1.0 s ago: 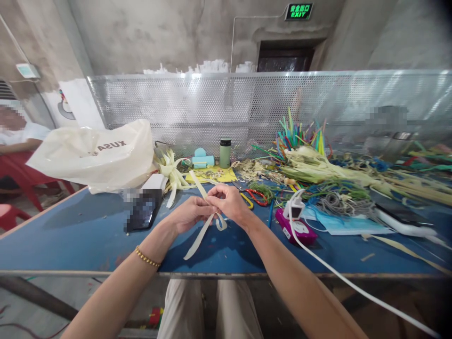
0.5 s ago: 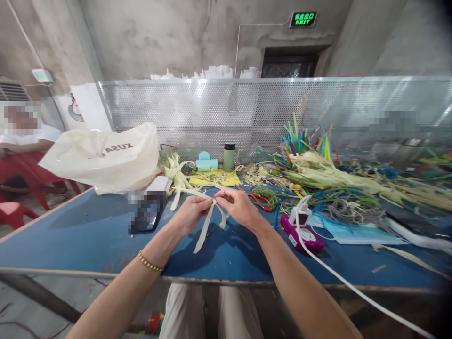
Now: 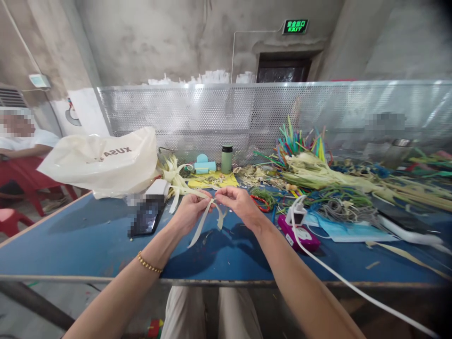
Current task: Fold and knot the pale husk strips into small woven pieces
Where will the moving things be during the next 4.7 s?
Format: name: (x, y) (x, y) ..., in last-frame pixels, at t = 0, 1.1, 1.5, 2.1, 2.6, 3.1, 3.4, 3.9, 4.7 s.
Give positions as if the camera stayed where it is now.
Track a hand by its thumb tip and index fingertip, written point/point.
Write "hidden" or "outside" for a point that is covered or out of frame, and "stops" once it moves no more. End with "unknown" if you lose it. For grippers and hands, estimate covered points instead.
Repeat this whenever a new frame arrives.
pale husk strip knot: (213, 201) (209, 185) (208, 189) (210, 186) (220, 207) (218, 202) (213, 196) (209, 195) (209, 194)
left hand: (216, 200)/(212, 199) (212, 183)/(211, 185) (212, 185)/(211, 187) (211, 188)/(211, 190) (221, 214)/(217, 219) (222, 209)/(219, 214) (217, 199)/(214, 202) (212, 198)/(210, 200) (213, 194)/(211, 196)
right hand: (217, 197)/(217, 197) (208, 187)/(212, 196) (206, 191)/(210, 199) (223, 179)/(222, 187) (213, 195)/(217, 199) (214, 193)/(218, 192) (214, 193)/(215, 192) (213, 195)/(210, 195) (217, 192)/(206, 192)

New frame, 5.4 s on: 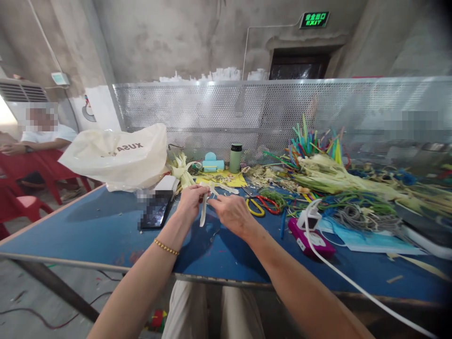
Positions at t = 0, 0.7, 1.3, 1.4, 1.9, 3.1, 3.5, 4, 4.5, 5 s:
pale husk strip knot: (210, 192) (211, 189) (221, 191) stops
left hand: (211, 188)/(207, 190) (214, 190)/(209, 192) (219, 194)/(217, 193) (220, 194)/(218, 193) (221, 191)/(218, 194) (215, 189)/(211, 192) (218, 193)/(214, 194) (223, 200)/(221, 201) (225, 193)/(221, 200) (226, 196)/(221, 200)
right hand: (216, 205)/(211, 205) (211, 201)/(208, 203) (224, 188)/(225, 193) (225, 188)/(226, 193) (225, 185)/(226, 191) (226, 194)/(224, 192) (223, 193)/(221, 190) (225, 185)/(226, 189) (222, 188)/(226, 192) (225, 185)/(226, 194)

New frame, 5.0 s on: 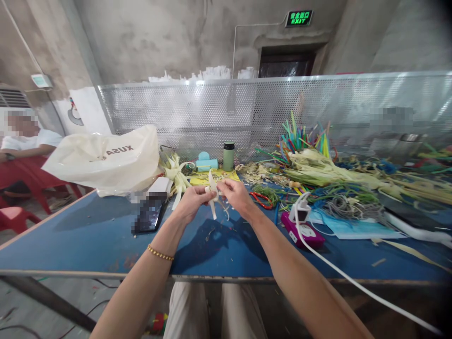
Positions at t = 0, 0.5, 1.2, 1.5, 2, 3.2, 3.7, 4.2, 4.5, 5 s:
left hand: (219, 194)/(215, 198) (218, 192)/(213, 198) (220, 198)/(218, 197) (222, 201)/(222, 191) (221, 196)/(218, 203) (207, 189)/(206, 193) (207, 190)/(206, 193) (208, 190)/(206, 192) (210, 193)/(206, 196) (212, 194)/(210, 196)
right hand: (218, 184)/(220, 193) (214, 193)/(221, 198) (214, 192)/(218, 196) (214, 195)/(216, 198) (217, 189)/(218, 193) (221, 191)/(221, 191) (227, 181)/(223, 180) (231, 183)/(228, 184) (226, 182)/(222, 184) (220, 183)/(220, 187)

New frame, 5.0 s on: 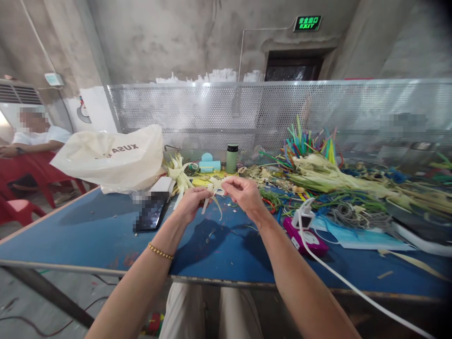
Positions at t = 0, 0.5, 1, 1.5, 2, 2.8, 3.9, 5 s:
pale husk strip knot: (213, 188) (215, 190) (216, 195) (221, 205) (226, 212) (215, 189) (217, 190) (210, 190)
left hand: (215, 195)/(212, 198) (216, 195)/(214, 197) (219, 200)/(215, 204) (222, 207)/(215, 213) (231, 220)/(225, 226) (217, 192)/(216, 192) (223, 196)/(218, 202) (215, 188)/(208, 198)
right hand: (223, 185)/(222, 189) (225, 189)/(223, 193) (222, 193)/(224, 195) (221, 194)/(223, 200) (217, 193)/(216, 196) (235, 182)/(232, 187) (221, 187)/(226, 196) (213, 200)/(218, 209)

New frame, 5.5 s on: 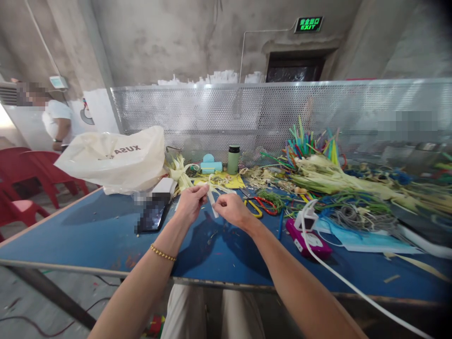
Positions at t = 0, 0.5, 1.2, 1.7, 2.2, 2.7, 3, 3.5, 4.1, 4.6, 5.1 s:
pale husk strip knot: (209, 190) (216, 191) (223, 193) (220, 198) (223, 194) (223, 201) (217, 190) stops
left hand: (212, 186)/(205, 194) (217, 187)/(213, 197) (223, 194)/(218, 203) (229, 203)/(221, 209) (229, 200)/(224, 205) (229, 205)/(223, 211) (220, 190)/(217, 194) (219, 189)/(216, 196) (217, 186)/(215, 197) (219, 189)/(217, 198) (221, 190)/(223, 195)
right hand: (216, 206)/(220, 214) (223, 185)/(225, 197) (223, 184)/(227, 192) (222, 194)/(222, 199) (223, 191)/(222, 192) (220, 193)/(220, 195) (231, 181)/(230, 187) (220, 194)/(223, 198) (221, 191)/(224, 196) (221, 188)/(226, 198) (222, 185)/(224, 191)

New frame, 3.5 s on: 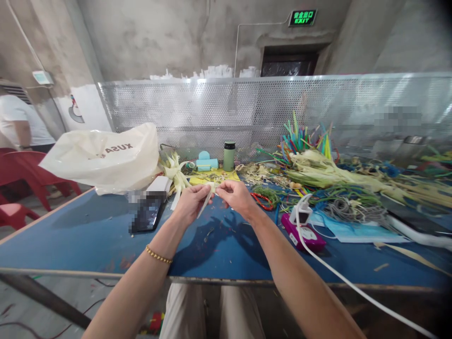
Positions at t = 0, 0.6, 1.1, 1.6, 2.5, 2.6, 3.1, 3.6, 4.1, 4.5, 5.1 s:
pale husk strip knot: (213, 188) (212, 189) (213, 188) (215, 189) (216, 188) (217, 188) (219, 190) (219, 195) (221, 197) (205, 186) (210, 190)
left hand: (214, 186)/(212, 193) (213, 183)/(211, 195) (215, 186)/(213, 195) (216, 187)/(219, 192) (218, 189)/(217, 192) (218, 190)/(216, 194) (220, 192)/(217, 200) (225, 199)/(221, 205) (224, 201)/(220, 208) (208, 183)/(204, 189) (213, 186)/(209, 188)
right hand: (216, 191)/(219, 195) (217, 188)/(220, 193) (217, 185)/(221, 195) (217, 182)/(220, 188) (219, 180)/(220, 187) (221, 179)/(221, 186) (224, 179)/(224, 188) (217, 190)/(222, 197) (215, 192)/(217, 195) (228, 178)/(233, 171) (210, 192)/(215, 202)

